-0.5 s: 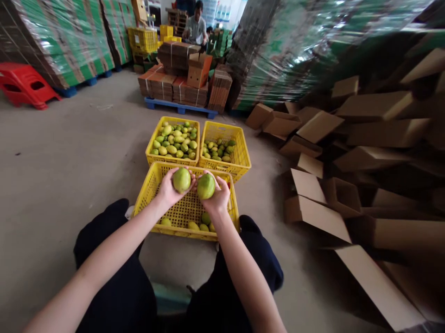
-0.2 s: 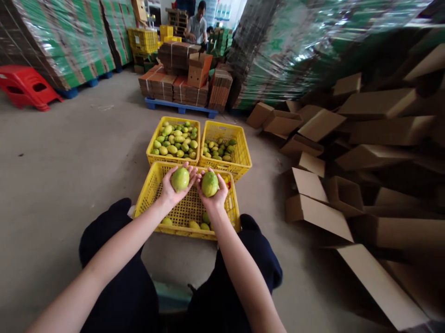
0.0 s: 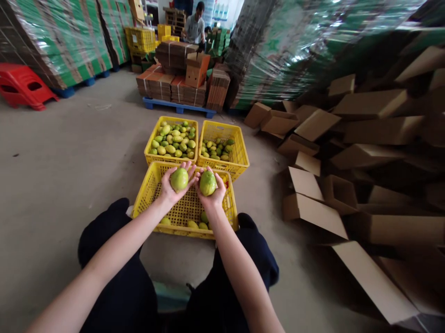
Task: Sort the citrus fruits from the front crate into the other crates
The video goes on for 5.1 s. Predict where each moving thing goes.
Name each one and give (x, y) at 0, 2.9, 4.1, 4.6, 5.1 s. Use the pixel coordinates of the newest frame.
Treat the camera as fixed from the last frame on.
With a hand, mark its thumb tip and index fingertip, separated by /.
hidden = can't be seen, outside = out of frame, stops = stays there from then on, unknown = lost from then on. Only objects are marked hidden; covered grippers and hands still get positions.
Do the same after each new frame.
mottled green lemon: (207, 182) (221, 143) hidden hidden hidden
smooth green lemon: (204, 216) (204, 216) hidden (183, 207) (167, 212)
left hand: (178, 168)/(183, 162) (162, 208)/(166, 207) unknown
right hand: (213, 172)/(208, 168) (233, 155)/(226, 158) unknown

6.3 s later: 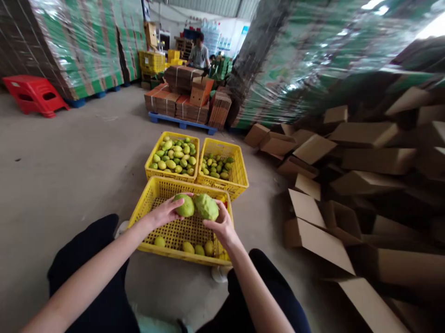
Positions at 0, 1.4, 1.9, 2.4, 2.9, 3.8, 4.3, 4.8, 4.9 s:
smooth green lemon: (184, 205) (174, 200) (176, 216) (170, 198) (178, 198) (184, 197) (180, 195) (176, 203) (177, 204)
large bumpy green lemon: (206, 207) (191, 207) (190, 200) (198, 199) (202, 205) (207, 195) (204, 194) (196, 206) (198, 205)
left hand: (187, 201)/(191, 198) (176, 186)/(178, 198) (173, 207)/(176, 208) (168, 186)/(175, 187) (174, 188)/(183, 188) (188, 211)/(181, 186) (178, 206)/(174, 184) (182, 195)/(180, 193) (179, 191)/(183, 196)
right hand: (202, 219)/(209, 201) (191, 195)/(189, 201) (182, 201)/(191, 197) (204, 189)/(200, 190) (208, 196)/(201, 199) (198, 207)/(212, 194) (195, 208)/(209, 191) (193, 201)/(193, 201) (199, 198)/(195, 201)

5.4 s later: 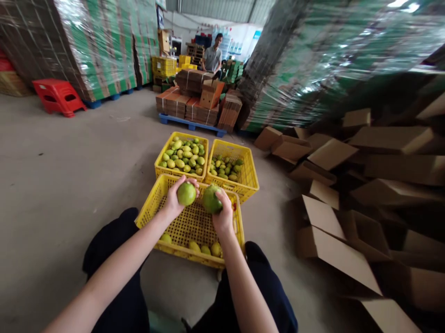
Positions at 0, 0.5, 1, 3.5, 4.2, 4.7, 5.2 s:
large bumpy green lemon: (212, 199) (206, 211) (209, 200) hidden hidden hidden hidden
large yellow lemon: (194, 246) (194, 246) (194, 246) (194, 246) (188, 230) (184, 220) (166, 233)
left hand: (187, 176)/(193, 180) (191, 184)/(196, 194) (179, 180)/(188, 178) (164, 241)/(168, 246) unknown
right hand: (216, 192)/(211, 191) (219, 201)/(204, 200) (214, 190)/(208, 189) (205, 253)/(205, 244) unknown

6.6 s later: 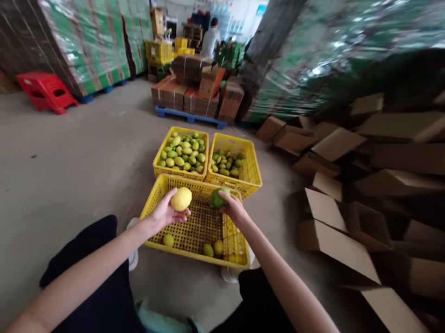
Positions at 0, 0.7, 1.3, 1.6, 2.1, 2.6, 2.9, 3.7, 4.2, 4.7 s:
bumpy dark green lemon: (219, 198) (224, 213) (218, 215) (215, 222) (213, 218) (214, 210) (218, 205) stops
large yellow lemon: (181, 199) (198, 208) (196, 209) (192, 215) (181, 206) (183, 200) (189, 190) (196, 192) (196, 191) (189, 189)
left hand: (178, 187)/(189, 202) (199, 218)/(198, 196) (197, 221)/(198, 199) (188, 196)/(201, 211) (184, 190)/(187, 196) (181, 187)/(192, 181) (187, 180)/(195, 170) (193, 179)/(202, 171) (193, 179)/(201, 170) (185, 181)/(189, 172)
right hand: (216, 189)/(214, 194) (216, 217)/(231, 199) (212, 218)/(228, 204) (226, 211)/(206, 214) (219, 204)/(215, 204) (221, 199)/(213, 194) (226, 191)/(221, 186) (227, 187)/(221, 180) (227, 188)/(221, 181) (225, 192)/(219, 188)

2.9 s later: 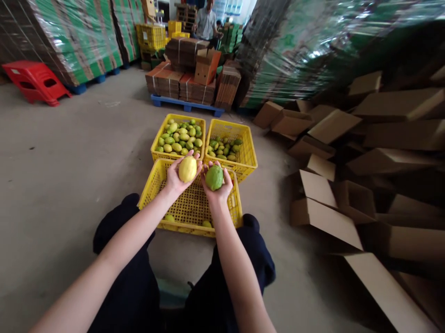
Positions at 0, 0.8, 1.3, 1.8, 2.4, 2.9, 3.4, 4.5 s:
bumpy dark green lemon: (214, 177) (213, 174) (213, 173) (212, 176) (187, 165) (175, 134) hidden hidden
large yellow lemon: (187, 168) (193, 170) (194, 169) (187, 168) (141, 159) (135, 157) (165, 194) hidden
left hand: (184, 158)/(192, 150) (190, 158)/(199, 150) (190, 157)/(198, 149) (183, 160)/(187, 152) (131, 155)/(134, 149) (125, 154)/(128, 146) (163, 184)/(167, 184) (163, 188)/(161, 194)
right hand: (222, 167)/(217, 163) (222, 164)/(217, 157) (223, 164)/(217, 158) (221, 168)/(215, 165) (195, 162)/(190, 161) (193, 188)/(187, 189) (220, 193)/(217, 193) (212, 222)/(211, 219)

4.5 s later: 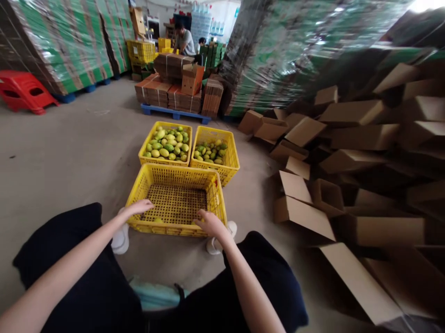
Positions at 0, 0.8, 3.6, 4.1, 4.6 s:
yellow-green lemon: (193, 222) (193, 222) (232, 207) (215, 202) (198, 194)
yellow lemon: (201, 220) (201, 220) hidden (195, 227) (173, 176)
wide yellow plastic crate: (177, 200) (172, 214) (171, 220) stops
left hand: (149, 190)/(147, 196) (150, 237)/(140, 242) unknown
right hand: (196, 221)/(196, 218) (198, 258)/(193, 256) (229, 190)/(224, 193) (213, 191)/(211, 195) (200, 190)/(196, 191)

